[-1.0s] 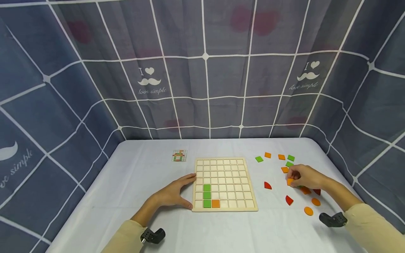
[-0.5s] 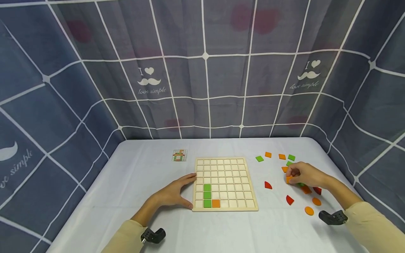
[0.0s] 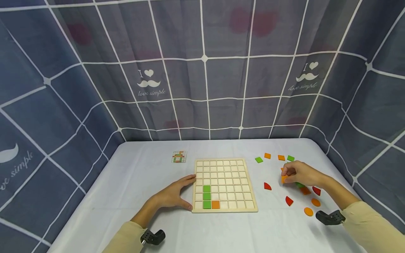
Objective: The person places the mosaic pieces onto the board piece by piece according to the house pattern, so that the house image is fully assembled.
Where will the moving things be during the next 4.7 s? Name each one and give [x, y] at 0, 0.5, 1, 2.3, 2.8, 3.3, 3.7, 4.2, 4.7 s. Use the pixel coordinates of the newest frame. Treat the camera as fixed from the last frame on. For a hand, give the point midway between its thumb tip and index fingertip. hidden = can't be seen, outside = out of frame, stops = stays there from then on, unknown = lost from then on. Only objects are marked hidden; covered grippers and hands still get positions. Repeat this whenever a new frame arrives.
orange square tile: [284, 179] [274, 180] [265, 181] [238, 195] [229, 199] [224, 202] stops
right hand: [283, 182] [273, 183] [265, 184] [237, 200] [228, 203] [222, 206] [221, 207] [221, 206] [224, 206]

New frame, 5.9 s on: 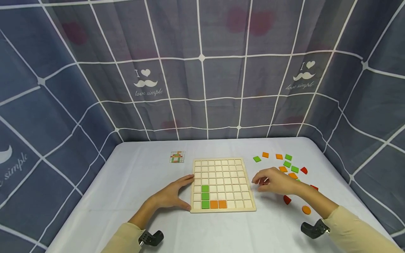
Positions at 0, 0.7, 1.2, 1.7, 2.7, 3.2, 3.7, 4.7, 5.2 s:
green square tile: [297, 182] [297, 182] [297, 182] [297, 183] [286, 181] [270, 182] [253, 190] [229, 201] [231, 203]
right hand: [255, 189] [282, 183] [298, 182] [298, 185] [288, 185] [271, 186] [254, 194] [230, 206] [229, 206]

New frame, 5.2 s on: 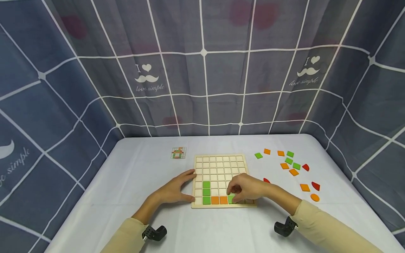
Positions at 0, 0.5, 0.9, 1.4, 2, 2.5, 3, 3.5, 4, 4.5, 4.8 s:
green square tile: [258, 155] [258, 155] [258, 155] [258, 155] [258, 155] [258, 156] [257, 155] [257, 157] [249, 160] [238, 171] [235, 179]
right hand: [230, 203] [232, 204] [236, 204] [245, 183] [257, 157] [258, 157] [259, 158] [258, 158] [250, 162] [240, 173] [235, 182]

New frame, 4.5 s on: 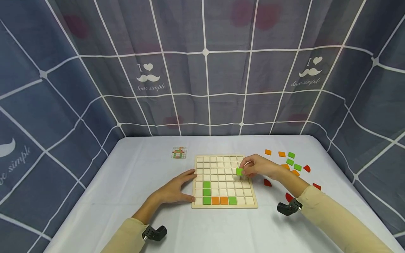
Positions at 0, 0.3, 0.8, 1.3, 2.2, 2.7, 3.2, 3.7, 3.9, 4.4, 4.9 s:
green square tile: [239, 171] [236, 180] [232, 192] stops
right hand: [241, 174] [236, 182] [234, 194] [232, 194] [234, 194] [245, 179] [264, 163] [290, 157] [295, 160] [299, 170] [298, 170]

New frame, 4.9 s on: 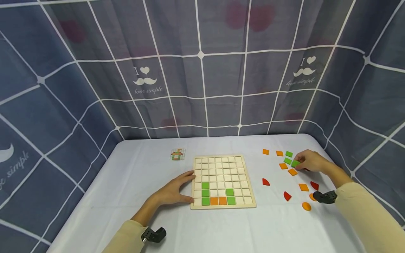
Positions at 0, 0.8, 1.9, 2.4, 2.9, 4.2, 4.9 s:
green square tile: [295, 163] [267, 160] [230, 183] stops
right hand: [295, 168] [266, 164] [230, 185] [226, 185] [225, 183] [278, 169] [283, 170]

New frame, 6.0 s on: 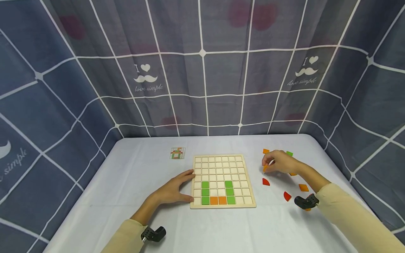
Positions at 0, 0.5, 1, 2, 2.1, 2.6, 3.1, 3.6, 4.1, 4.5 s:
orange square tile: [265, 168] [243, 172] [219, 173] [205, 177] stops
right hand: [265, 171] [242, 175] [219, 176] [201, 179] [201, 180] [202, 176] [221, 174] [251, 170] [271, 168] [290, 173]

